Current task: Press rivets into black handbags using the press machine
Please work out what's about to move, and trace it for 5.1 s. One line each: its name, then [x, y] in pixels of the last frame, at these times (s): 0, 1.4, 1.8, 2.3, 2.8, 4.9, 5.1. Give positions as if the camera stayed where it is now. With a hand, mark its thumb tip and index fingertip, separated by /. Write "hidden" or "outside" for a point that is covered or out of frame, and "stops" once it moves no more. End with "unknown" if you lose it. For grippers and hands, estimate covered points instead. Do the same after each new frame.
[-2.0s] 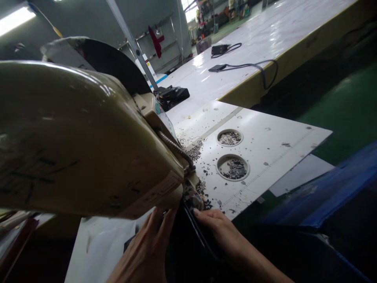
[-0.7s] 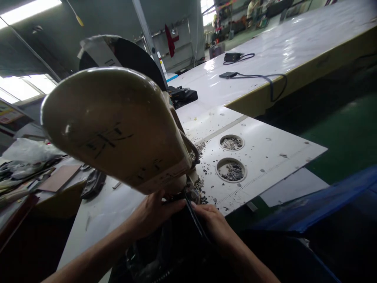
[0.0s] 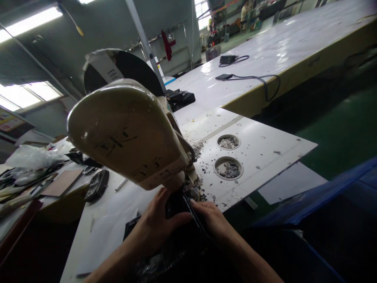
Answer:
black handbag: [177, 252] [178, 230] [181, 227] [183, 225] [183, 225] hidden hidden
left hand: [190, 214]/[181, 188] [182, 203]/[176, 198] [183, 203]/[179, 200] stops

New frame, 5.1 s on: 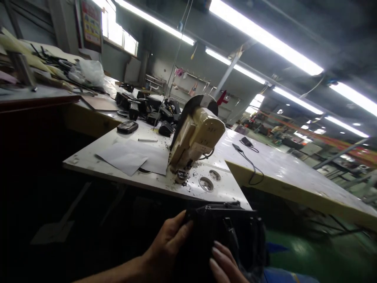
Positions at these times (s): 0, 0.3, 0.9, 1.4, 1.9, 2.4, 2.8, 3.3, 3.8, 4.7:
black handbag: [221, 240] [209, 243] [176, 219] [174, 200] [184, 186] [184, 181] [183, 178] stops
left hand: [196, 223]/[206, 218] [187, 212]/[195, 213] [184, 194]/[187, 203] [185, 181]/[180, 191] [187, 176]/[190, 171] [186, 171]/[186, 169] [186, 170]/[187, 167] [183, 170]/[185, 165] stops

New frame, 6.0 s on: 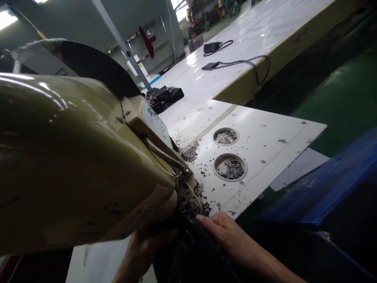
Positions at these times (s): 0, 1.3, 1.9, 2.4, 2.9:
black handbag: [190, 252] [190, 248] [190, 277] hidden hidden
left hand: [175, 231]/[171, 214] [174, 232]/[169, 214] [177, 254]/[173, 230] unknown
right hand: [194, 214]/[212, 245] [194, 213]/[214, 244] [197, 227]/[220, 251] outside unknown

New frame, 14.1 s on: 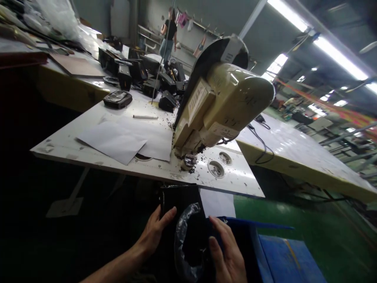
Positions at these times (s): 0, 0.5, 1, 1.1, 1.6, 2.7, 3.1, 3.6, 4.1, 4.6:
black handbag with plastic-wrapped handles: [186, 232] [187, 233] [186, 244] [184, 243] [186, 243] [173, 227] [172, 209] [177, 203] [179, 213] [179, 208]
left hand: [173, 207]/[175, 202] [173, 224]/[175, 207] [183, 213]/[188, 205] [183, 209]/[186, 211] [184, 204]/[174, 218] [195, 189]/[177, 198] [197, 179]/[179, 184] [204, 183]/[188, 187] [208, 190]/[191, 194] [204, 175]/[190, 182]

